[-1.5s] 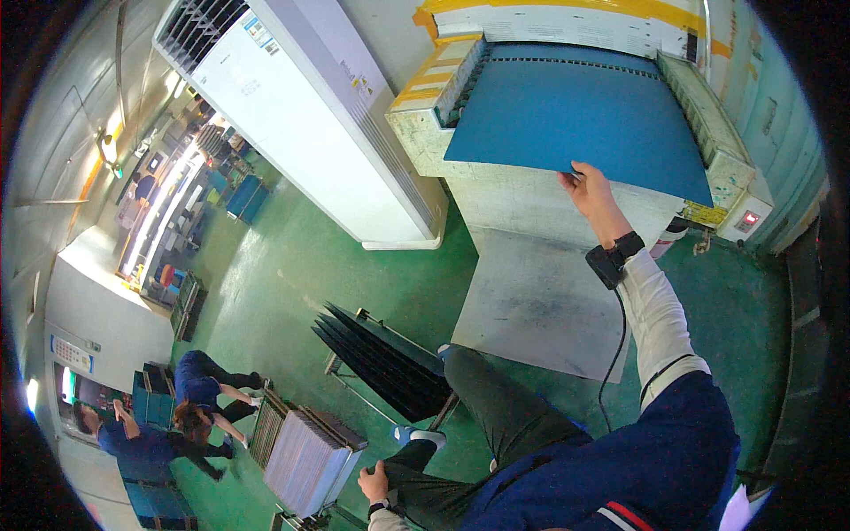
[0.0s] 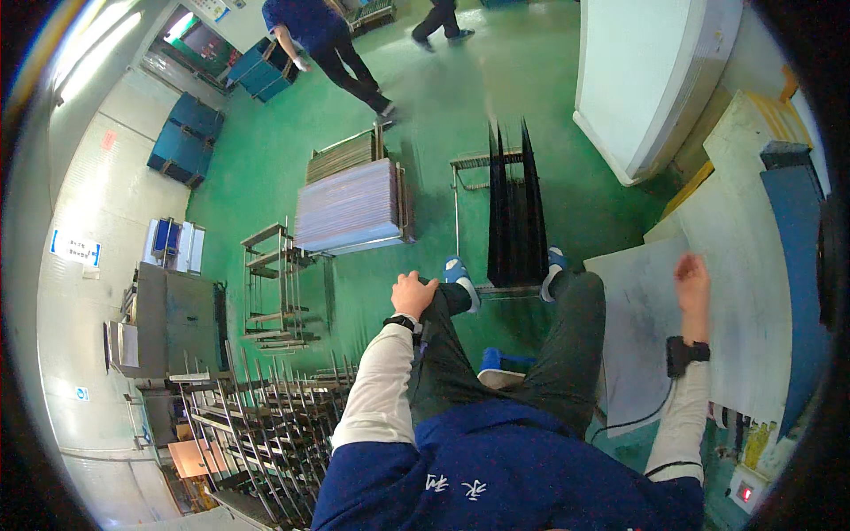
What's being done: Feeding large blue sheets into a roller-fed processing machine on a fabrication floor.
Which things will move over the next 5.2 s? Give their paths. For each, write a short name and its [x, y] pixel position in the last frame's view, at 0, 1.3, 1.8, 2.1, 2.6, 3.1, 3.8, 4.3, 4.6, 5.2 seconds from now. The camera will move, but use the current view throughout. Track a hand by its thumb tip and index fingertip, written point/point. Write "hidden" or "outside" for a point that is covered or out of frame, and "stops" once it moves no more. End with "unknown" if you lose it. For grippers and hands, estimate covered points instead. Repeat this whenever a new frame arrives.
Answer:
large blue sheet: [534, 206] [533, 198] [534, 195] [534, 195] [533, 181] [548, 158] [637, 157] [711, 111] [702, 121] [739, 258]
left hand: [434, 282]/[415, 275] [419, 291]/[407, 288] [418, 296]/[406, 292] [420, 296]/[408, 293] [423, 293]/[411, 289] [428, 287]/[415, 285] [571, 282]/[586, 304] [569, 184]/[592, 194] [522, 158]/[546, 162] [565, 187]/[582, 201]
right hand: [697, 256]/[688, 254] [541, 220]/[545, 224] [543, 228]/[548, 230] [543, 230]/[547, 231] [547, 212]/[551, 214] [581, 173]/[592, 178] [700, 218]/[697, 221] [719, 288]/[726, 269] [750, 311]/[760, 286] [703, 404]/[722, 385]

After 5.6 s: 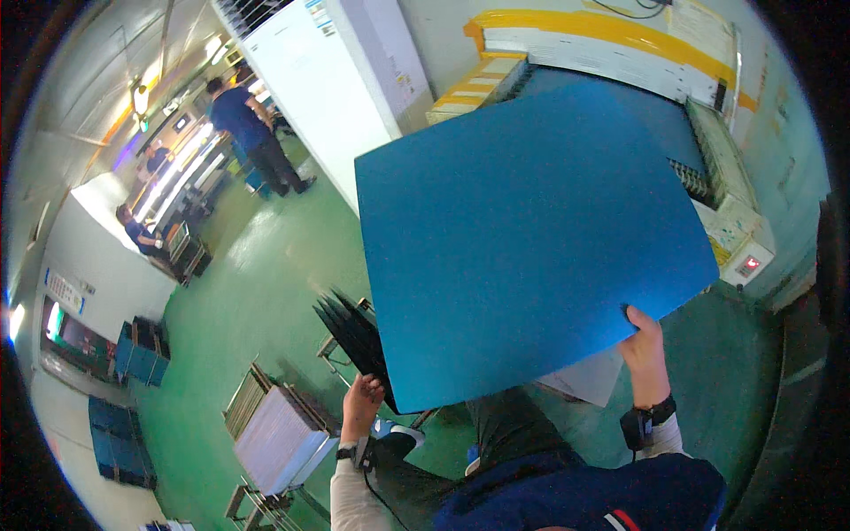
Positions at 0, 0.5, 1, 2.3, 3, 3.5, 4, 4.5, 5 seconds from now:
large blue sheet: [531, 239] [590, 208] [586, 217] [579, 221] stops
left hand: [360, 377]/[371, 379] [339, 429]/[342, 436] [349, 439]/[346, 445] [365, 439]/[357, 443] stops
right hand: [631, 312]/[628, 291] [631, 313]/[628, 303] [601, 311]/[599, 311] [602, 301]/[593, 301] [602, 301]/[593, 302] [604, 297]/[595, 298] stops

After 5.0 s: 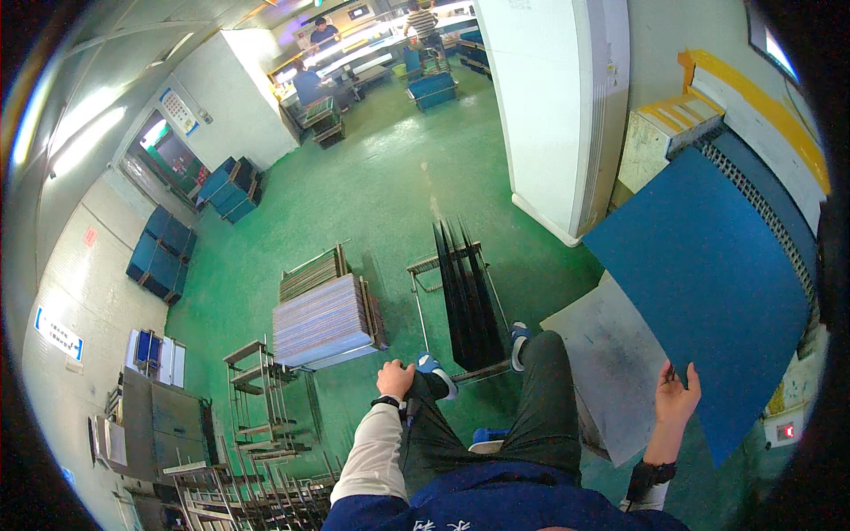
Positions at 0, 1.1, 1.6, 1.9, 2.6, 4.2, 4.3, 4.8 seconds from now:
large blue sheet: [712, 281] [771, 278] [790, 258] [789, 254] [785, 247] [778, 244] [778, 244] [743, 226]
right hand: [692, 364]/[684, 358] [695, 360]/[689, 356] [743, 309]/[738, 309] [743, 306]/[739, 306] [744, 301]/[739, 300] [746, 290]/[741, 289] [747, 291]/[742, 290] [681, 290]/[671, 292]

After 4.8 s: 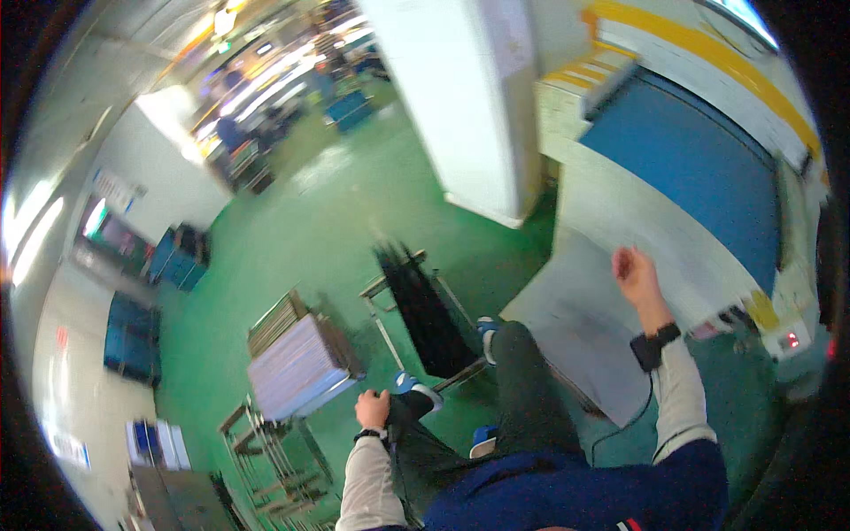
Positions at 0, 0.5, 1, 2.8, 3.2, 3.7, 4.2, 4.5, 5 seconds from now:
left hand: [384, 393]/[374, 394] [390, 391]/[381, 394] [389, 388]/[381, 392] [391, 393]/[384, 395] [388, 389]/[382, 390] [386, 391]/[381, 393] [387, 390]/[380, 392] [380, 401]/[375, 407] [378, 408]/[373, 412]
right hand: [631, 245]/[621, 250] [508, 303]/[508, 303] [510, 320]/[512, 319] [504, 332]/[511, 323] [506, 324]/[510, 315] [505, 325]/[510, 316] [505, 317]/[508, 311] [472, 318]/[478, 316] [449, 314]/[457, 317]

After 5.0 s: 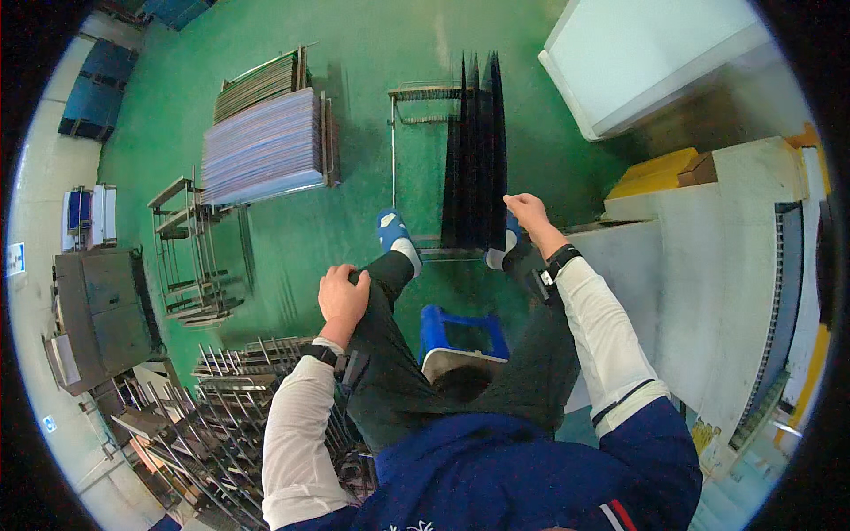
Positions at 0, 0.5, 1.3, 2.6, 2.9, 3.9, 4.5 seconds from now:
large blue sheet: [502, 153] [499, 146] [509, 144] [531, 182] [580, 208] [786, 411] [773, 421]
left hand: [364, 274]/[353, 272] [359, 276]/[350, 275] [358, 277]/[351, 273] [365, 269]/[357, 268] [368, 266]/[359, 264] [363, 246]/[352, 243] [361, 242]/[351, 242]
right hand: [505, 197]/[508, 202] [505, 185]/[512, 190] [516, 187]/[523, 192] [549, 152]/[553, 156] [632, 171]/[630, 172] [750, 431]/[757, 415] [717, 389]/[720, 382]

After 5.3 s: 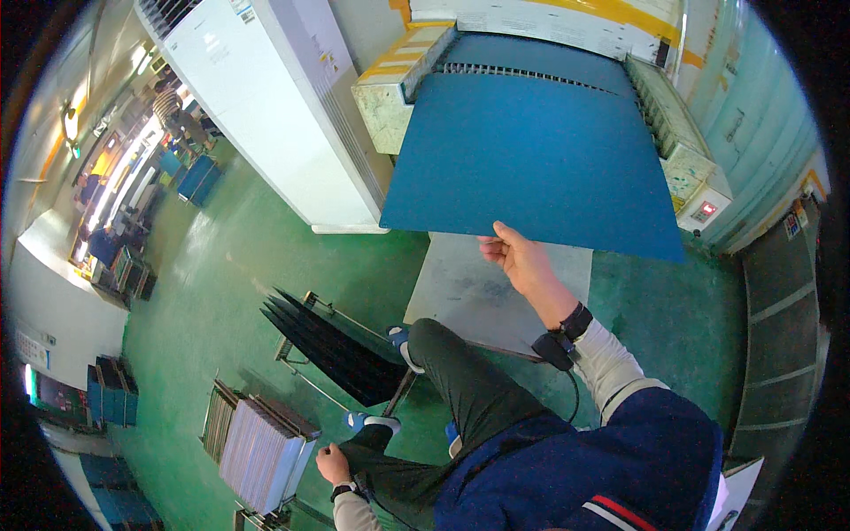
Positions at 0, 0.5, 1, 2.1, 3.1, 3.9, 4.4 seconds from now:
large blue sheet: [531, 153] [534, 147] [535, 144] [537, 133] [534, 119] [535, 113] [536, 110]
right hand: [499, 224]/[492, 230] [500, 211]/[486, 217] [502, 207]/[493, 213] [501, 184]/[498, 189] [500, 169]/[500, 175] [502, 161]/[500, 166] [502, 155]/[500, 161]

